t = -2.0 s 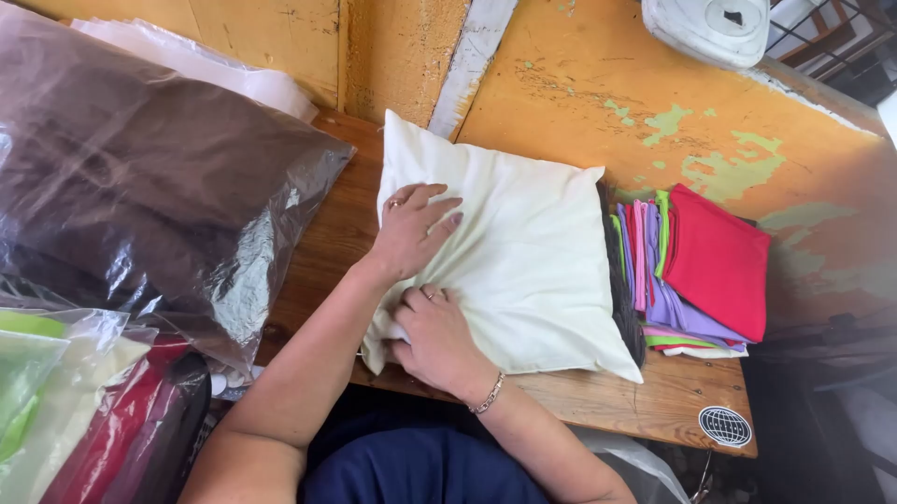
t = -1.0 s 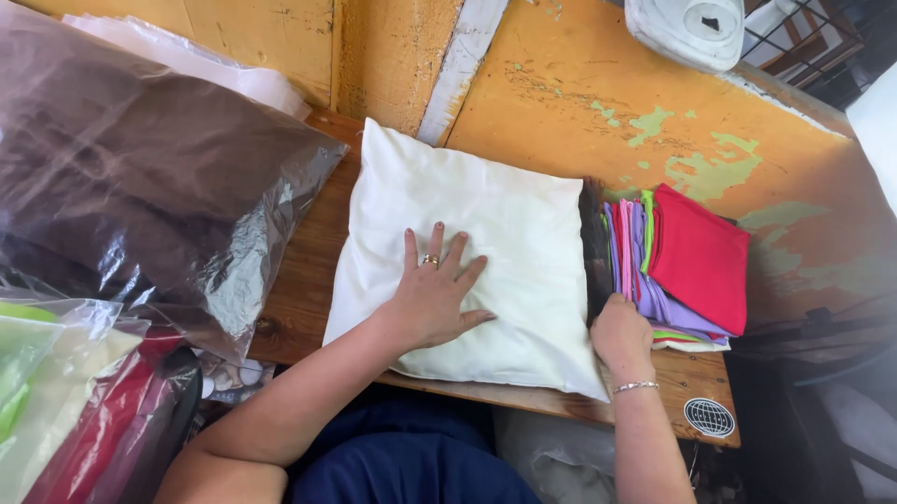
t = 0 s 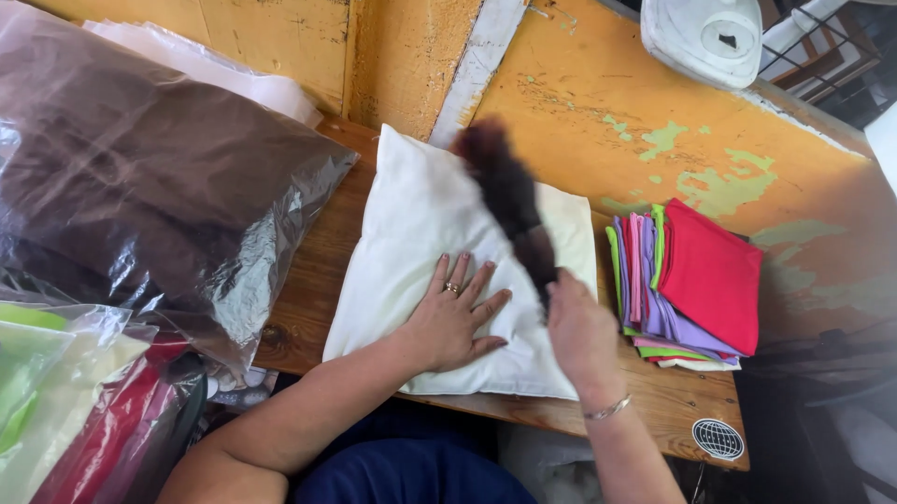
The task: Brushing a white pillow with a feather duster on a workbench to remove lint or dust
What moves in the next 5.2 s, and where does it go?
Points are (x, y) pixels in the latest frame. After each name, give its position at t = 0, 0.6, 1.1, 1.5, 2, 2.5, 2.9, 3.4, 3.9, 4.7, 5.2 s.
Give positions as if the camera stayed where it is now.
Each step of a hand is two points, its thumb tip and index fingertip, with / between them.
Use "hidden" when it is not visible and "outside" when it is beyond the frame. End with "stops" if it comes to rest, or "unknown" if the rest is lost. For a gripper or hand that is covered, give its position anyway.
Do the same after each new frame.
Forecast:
white pillow: (469, 273) (474, 275) (485, 274) (461, 285) (460, 285) (459, 288) (457, 287) (464, 261) (494, 256) (482, 295) (486, 283)
dark feather duster: (514, 210) (573, 251) (541, 145) (486, 245) (430, 240) (523, 204) (552, 235) (528, 179) (518, 140) (589, 238) (561, 244)
left hand: (505, 342)/(507, 292) (452, 301)/(447, 246) (515, 338)/(516, 334) (471, 284)/(459, 229) (462, 289)/(463, 270) (474, 286)/(460, 246) (468, 281)/(457, 239) (453, 272)/(446, 268) (487, 288)/(477, 297) (480, 303)/(461, 260) (469, 281)/(430, 252)
right hand: (555, 286)/(560, 272) (558, 310)/(586, 309) (587, 229)/(606, 191) (535, 321)/(527, 273) (508, 314)/(488, 277) (572, 277)/(570, 253) (573, 292)/(586, 285) (572, 250)/(578, 224) (570, 222)/(577, 188) (621, 295)/(624, 280) (602, 305)/(600, 286)

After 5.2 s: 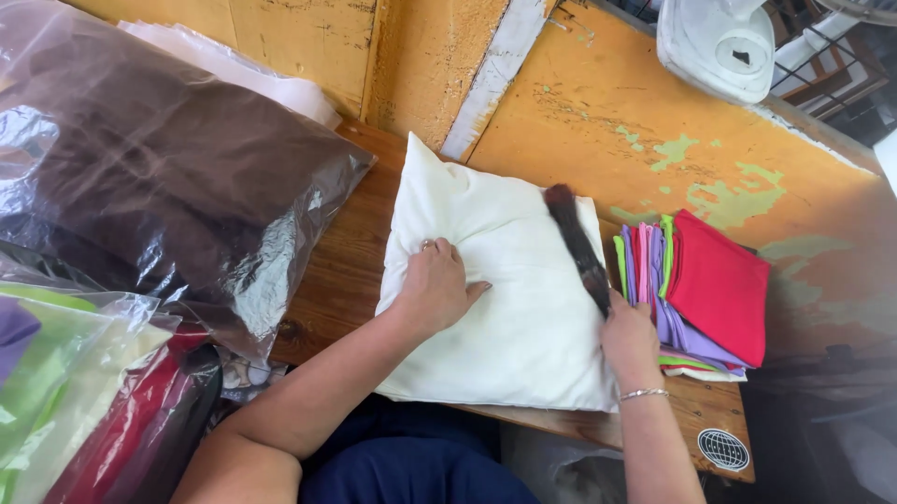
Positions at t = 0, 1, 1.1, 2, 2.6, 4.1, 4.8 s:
white pillow: (499, 287) (503, 287) (506, 285) (494, 295) (490, 303) (497, 280) (493, 284)
dark feather duster: (580, 249) (452, 260) (489, 249) (546, 154) (603, 257) (480, 245) (455, 248)
left hand: (483, 284)/(445, 254) (448, 234)/(437, 203) (461, 251)/(439, 218) (504, 290)/(486, 281) (498, 287)/(485, 243) (495, 302)/(483, 245) (496, 307)/(467, 281)
right hand: (612, 313)/(610, 295) (527, 322)/(514, 292) (552, 316)/(543, 284) (591, 252)/(607, 219) (623, 315)/(626, 295) (539, 324)/(525, 293) (533, 315)/(514, 283)

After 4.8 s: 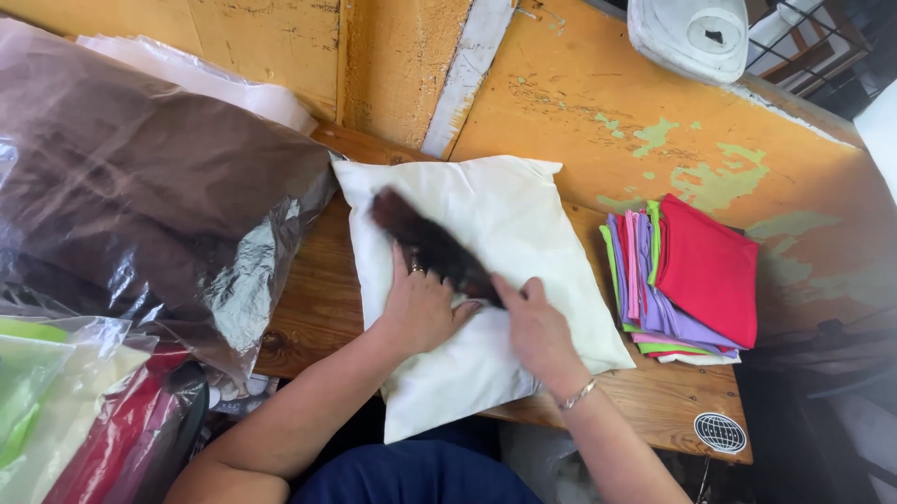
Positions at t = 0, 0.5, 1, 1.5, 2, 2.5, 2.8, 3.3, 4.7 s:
white pillow: (476, 283) (474, 283) (460, 272) (468, 273) (466, 273) (470, 274) (467, 275) (465, 267) (467, 280)
dark feather duster: (437, 249) (561, 229) (512, 152) (575, 234) (521, 239) (425, 286) (585, 248) (541, 218) (546, 165)
left hand: (480, 306)/(451, 281) (471, 290)/(451, 276) (518, 327)/(522, 292) (476, 309)/(471, 265) (475, 310)/(468, 268) (479, 313)/(469, 265) (476, 311)/(470, 269) (469, 293)/(461, 293) (478, 301)/(460, 296)
right hand: (519, 312)/(499, 281) (556, 297)/(583, 272) (556, 244)/(570, 216) (605, 292)/(604, 274) (575, 310)/(563, 278) (502, 359)/(485, 315) (611, 314)/(609, 285) (564, 294)/(579, 276) (552, 249)/(576, 227)

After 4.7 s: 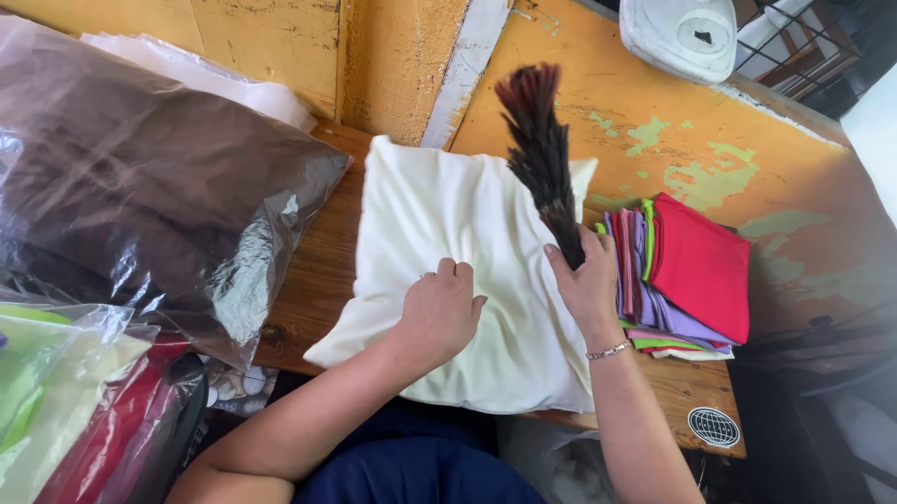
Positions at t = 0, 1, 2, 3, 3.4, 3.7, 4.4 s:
white pillow: (465, 277) (448, 279) stops
dark feather duster: (544, 165) (457, 260) (541, 224) (524, 245) (440, 288) (580, 282) (564, 269)
left hand: (476, 298)/(458, 293) (462, 295)/(440, 273) (468, 286)/(449, 245) (466, 284)/(450, 245) (468, 292)/(451, 244) (467, 283)/(449, 244) (455, 265)/(405, 221)
right hand: (549, 248)/(572, 226) (521, 332)/(511, 298) (571, 287)/(571, 276) (569, 303)/(561, 285) (509, 356)/(503, 318) (597, 332)/(595, 315) (621, 333)/(613, 306)

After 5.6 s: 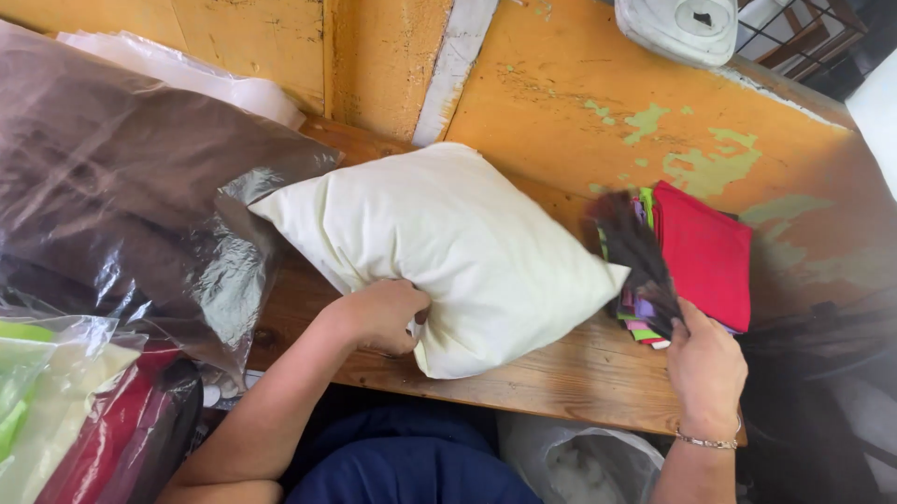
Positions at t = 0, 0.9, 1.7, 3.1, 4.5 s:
white pillow: (448, 252) (483, 283) (497, 286) (465, 278) (471, 278)
dark feather duster: (638, 259) (534, 209) (425, 234) (494, 185) (566, 214)
left hand: (407, 338)/(417, 328) (485, 285)/(478, 263) (474, 311)/(464, 272) (473, 301)/(464, 303) (464, 295)/(459, 255)
right hand: (677, 324)/(678, 305) (574, 293)/(574, 260) (503, 272)/(479, 249) (554, 253)/(549, 219) (595, 265)/(589, 245)

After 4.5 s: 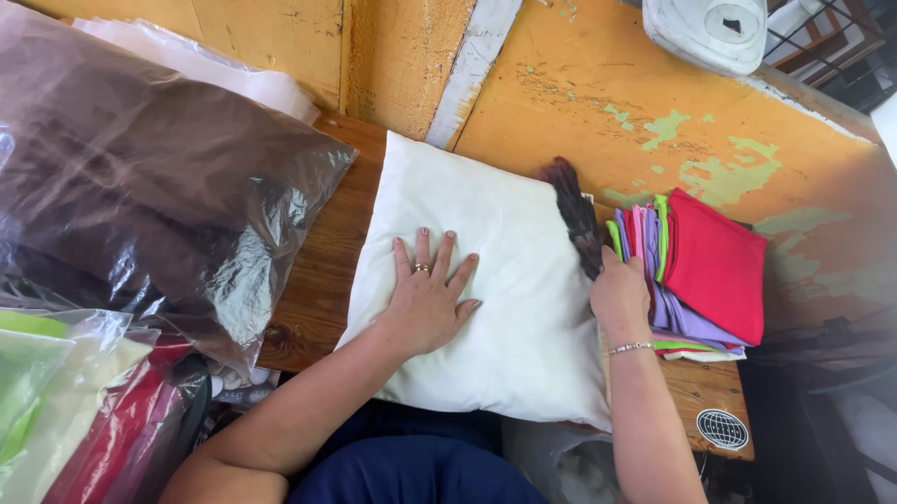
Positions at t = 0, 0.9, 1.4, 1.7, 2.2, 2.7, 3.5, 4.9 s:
white pillow: (484, 283) (484, 269) (485, 270) (476, 267) (469, 262) stops
dark feather duster: (579, 220) (456, 285) (509, 250) (569, 269) (581, 261) (507, 200) (433, 258) (453, 256)
left hand: (476, 300)/(472, 259) (477, 292)/(474, 238) (484, 282)/(475, 239) (472, 280)/(463, 241) (474, 280)/(457, 247) (477, 258)/(481, 239) (464, 284)/(446, 231) (459, 293)/(435, 271)
right hand: (607, 272)/(601, 251) (512, 359)/(511, 328) (532, 329)/(535, 312) (583, 320)/(589, 322) (576, 300)/(583, 297) (525, 270)/(534, 265) (484, 329)/(471, 294) (505, 332)/(493, 292)

